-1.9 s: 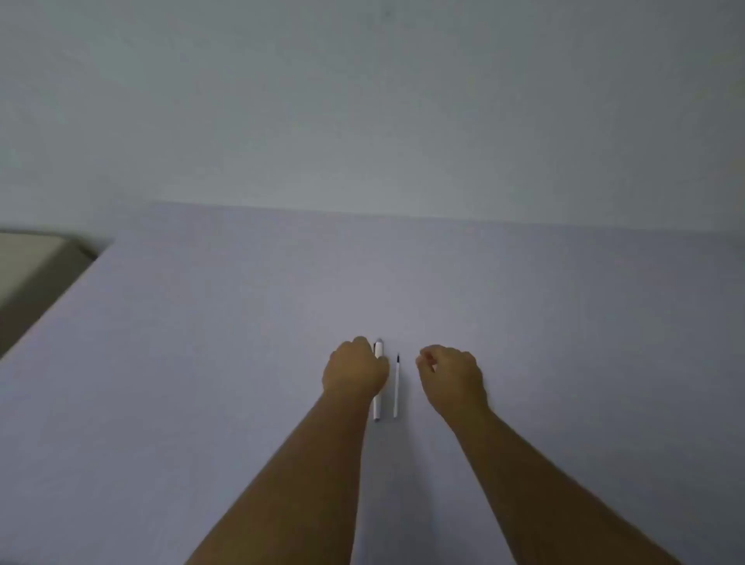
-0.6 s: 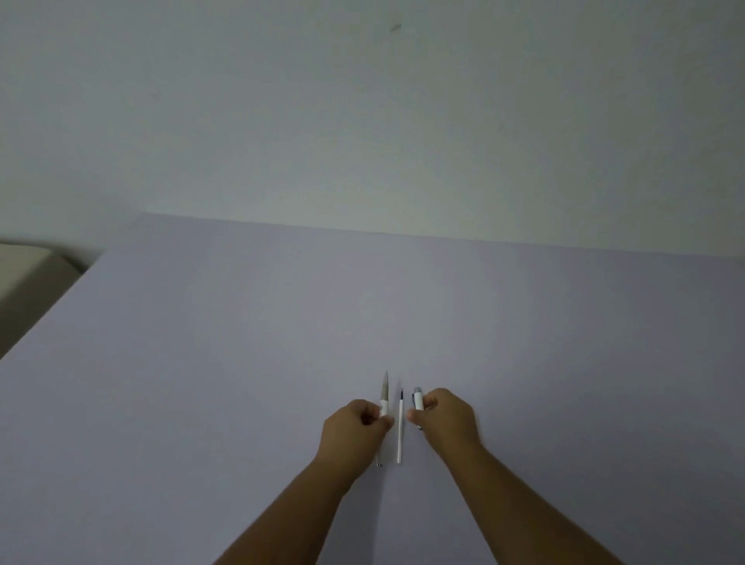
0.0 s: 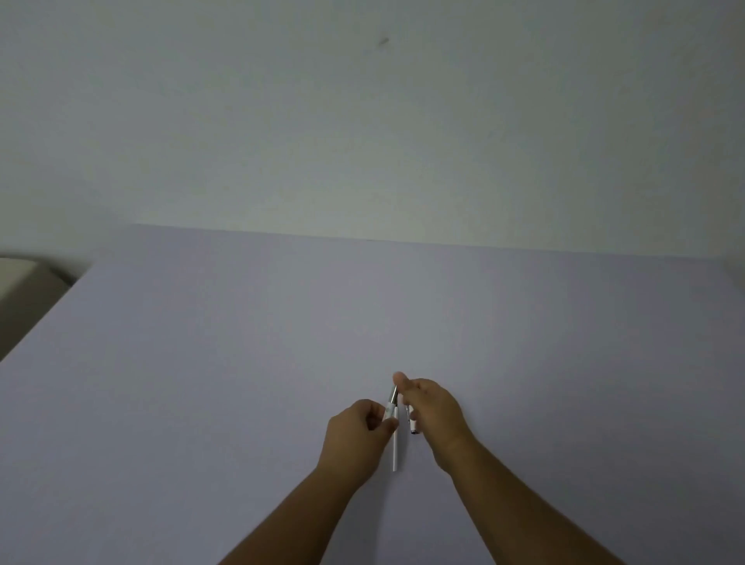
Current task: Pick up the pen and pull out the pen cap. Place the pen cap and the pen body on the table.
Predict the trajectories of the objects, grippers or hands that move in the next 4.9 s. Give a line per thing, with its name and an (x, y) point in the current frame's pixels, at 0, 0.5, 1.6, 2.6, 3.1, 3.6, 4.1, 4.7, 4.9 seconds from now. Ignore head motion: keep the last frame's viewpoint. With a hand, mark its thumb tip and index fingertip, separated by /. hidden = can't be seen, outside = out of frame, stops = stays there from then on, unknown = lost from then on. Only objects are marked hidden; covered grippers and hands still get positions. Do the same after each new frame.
white pen barrel: (383, 426) (391, 424) (411, 435) (402, 416) (396, 409) (404, 406) (385, 416) (382, 431) (384, 433)
silver pen tip section: (393, 394) (409, 383) (431, 388) (424, 372) (421, 366) (433, 346) (445, 349) (427, 420) (424, 421)
clear ink cartridge with black and yellow band: hidden hidden hidden hidden hidden (420, 371) (395, 379) (390, 398) (392, 399)
left hand: (391, 413)/(387, 418) (398, 409)/(405, 428) (416, 417)/(421, 433) (407, 400)/(411, 414) (403, 393)/(406, 403) (412, 391)/(411, 375) (389, 399)/(397, 383) (387, 415)/(391, 400) (389, 417)/(392, 402)
right hand: (396, 374)/(399, 397) (397, 379)/(398, 392) (423, 379)/(414, 380) (411, 367)/(406, 367) (407, 365)/(405, 369) (427, 349)/(416, 337) (442, 351)/(440, 341) (433, 424)/(429, 418) (429, 418)/(429, 412)

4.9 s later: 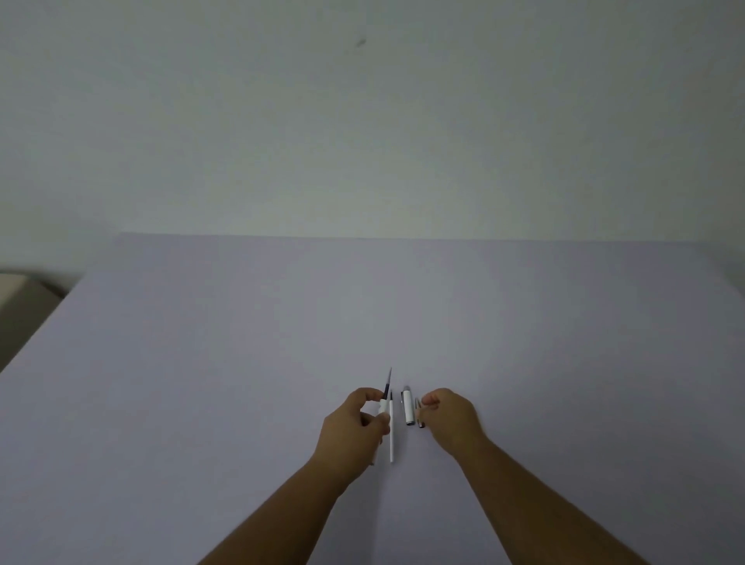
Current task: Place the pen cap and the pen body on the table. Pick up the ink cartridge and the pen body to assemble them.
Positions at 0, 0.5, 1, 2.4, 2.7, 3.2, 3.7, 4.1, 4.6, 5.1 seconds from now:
white pen barrel: (380, 425) (388, 420) (380, 418) (340, 420) (337, 416) (345, 417) (353, 407) (346, 410) (350, 410) (353, 409)
silver pen tip section: (419, 412) (416, 418) (416, 418) (416, 418) (416, 418) (416, 418) (416, 418) (416, 418) (414, 415) (413, 377)
white ink cartridge: (392, 428) (392, 428) (392, 428) (380, 418) (378, 371) (386, 385) (374, 394) (362, 400) (367, 401) (371, 401)
clear ink cartridge with black and yellow band: (387, 393) (395, 387) (437, 410) hidden hidden (424, 422) stops
left hand: (384, 410)/(386, 395) (391, 404)/(393, 390) (383, 412)/(382, 400) (349, 413)/(348, 410) (346, 412)/(350, 407) (356, 411)/(358, 405) (372, 392)/(373, 396) (360, 398)/(364, 406) (366, 400)/(368, 406) (370, 400)/(372, 407)
right hand: (424, 409)/(424, 403) (401, 375)/(398, 380) (431, 389)/(435, 402) (376, 387)/(382, 403) (396, 357)/(386, 368) (406, 372)/(396, 383) (385, 382)/(387, 392) (413, 412)/(421, 415) (417, 405)/(426, 408) (414, 377)/(412, 381)

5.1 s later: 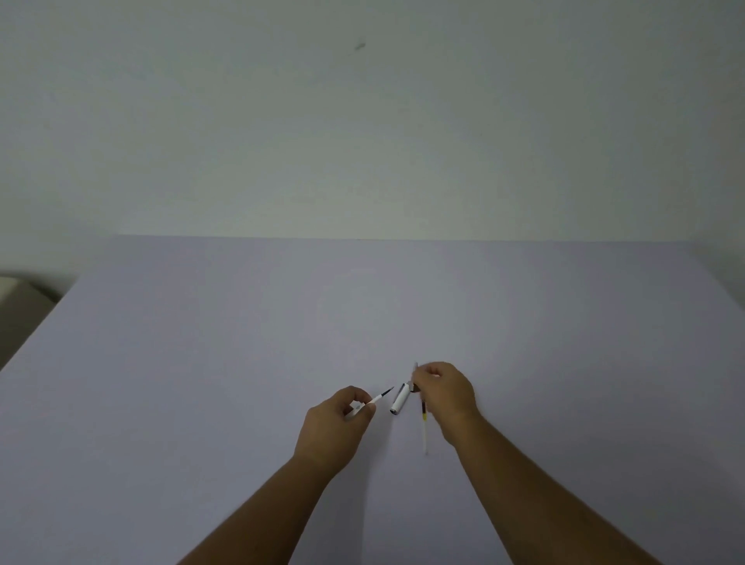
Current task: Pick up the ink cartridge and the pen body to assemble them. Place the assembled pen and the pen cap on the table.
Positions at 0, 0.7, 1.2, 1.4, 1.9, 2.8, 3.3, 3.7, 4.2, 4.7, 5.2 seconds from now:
white pen barrel: (355, 409) (363, 402) (372, 394) (376, 392) (383, 394) (385, 393) (382, 392) (384, 392) (385, 391) (359, 396) (353, 407)
silver pen tip section: (414, 376) (395, 386) (409, 391) (415, 390) (421, 397) (423, 398) (422, 395) (417, 398) (420, 401) (381, 375) (362, 361)
left hand: (372, 400)/(374, 406) (382, 392)/(378, 399) (393, 387)/(390, 391) (397, 387)/(394, 391) (403, 391)/(400, 399) (403, 393)/(399, 398) (401, 392)/(396, 397) (401, 391)/(398, 395) (397, 384)/(392, 387) (366, 400)/(372, 390) (362, 403)/(363, 390)
right hand: (415, 376)/(412, 381) (388, 382)/(386, 376) (391, 366)/(397, 378) (394, 366)/(401, 385) (404, 370)/(410, 387) (407, 376)/(413, 395) (401, 386)/(404, 390) (403, 383)/(407, 395) (404, 374)/(414, 406) (423, 363)/(425, 386) (405, 381)/(409, 378)

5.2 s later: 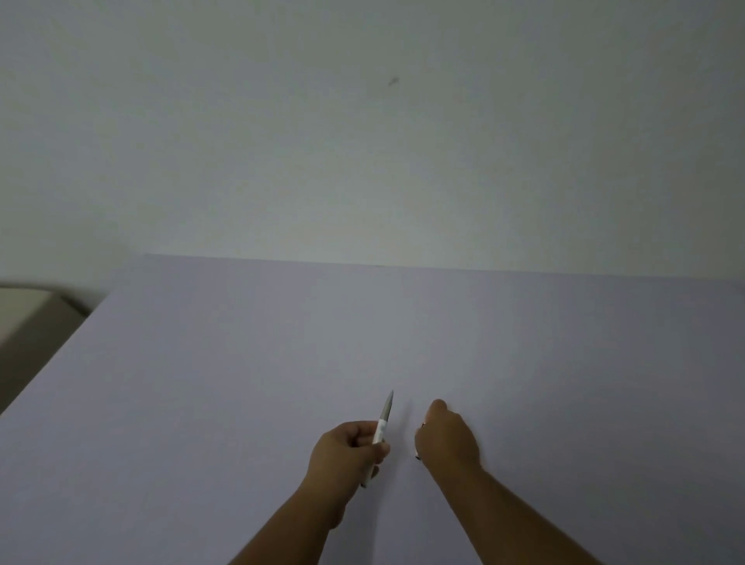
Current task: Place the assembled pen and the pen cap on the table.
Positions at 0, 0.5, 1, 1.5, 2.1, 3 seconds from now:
white pen barrel: (375, 451) (391, 460) (405, 484) (408, 483) (426, 476) (428, 481)
white pen cap: (420, 443) (424, 386) (425, 426) (424, 424) (427, 426) (430, 431)
silver pen tip section: (388, 405) (406, 416) hidden hidden hidden hidden
left hand: (385, 447)/(386, 432) (401, 458)/(403, 444) (415, 469)/(418, 460) (418, 470)/(418, 459) (434, 465)/(423, 453) (435, 463)/(425, 458)
right hand: (429, 421)/(432, 417) (425, 371)/(417, 377) (418, 412)/(415, 420) (424, 407)/(419, 414) (447, 466)/(450, 466) (445, 466)/(448, 467)

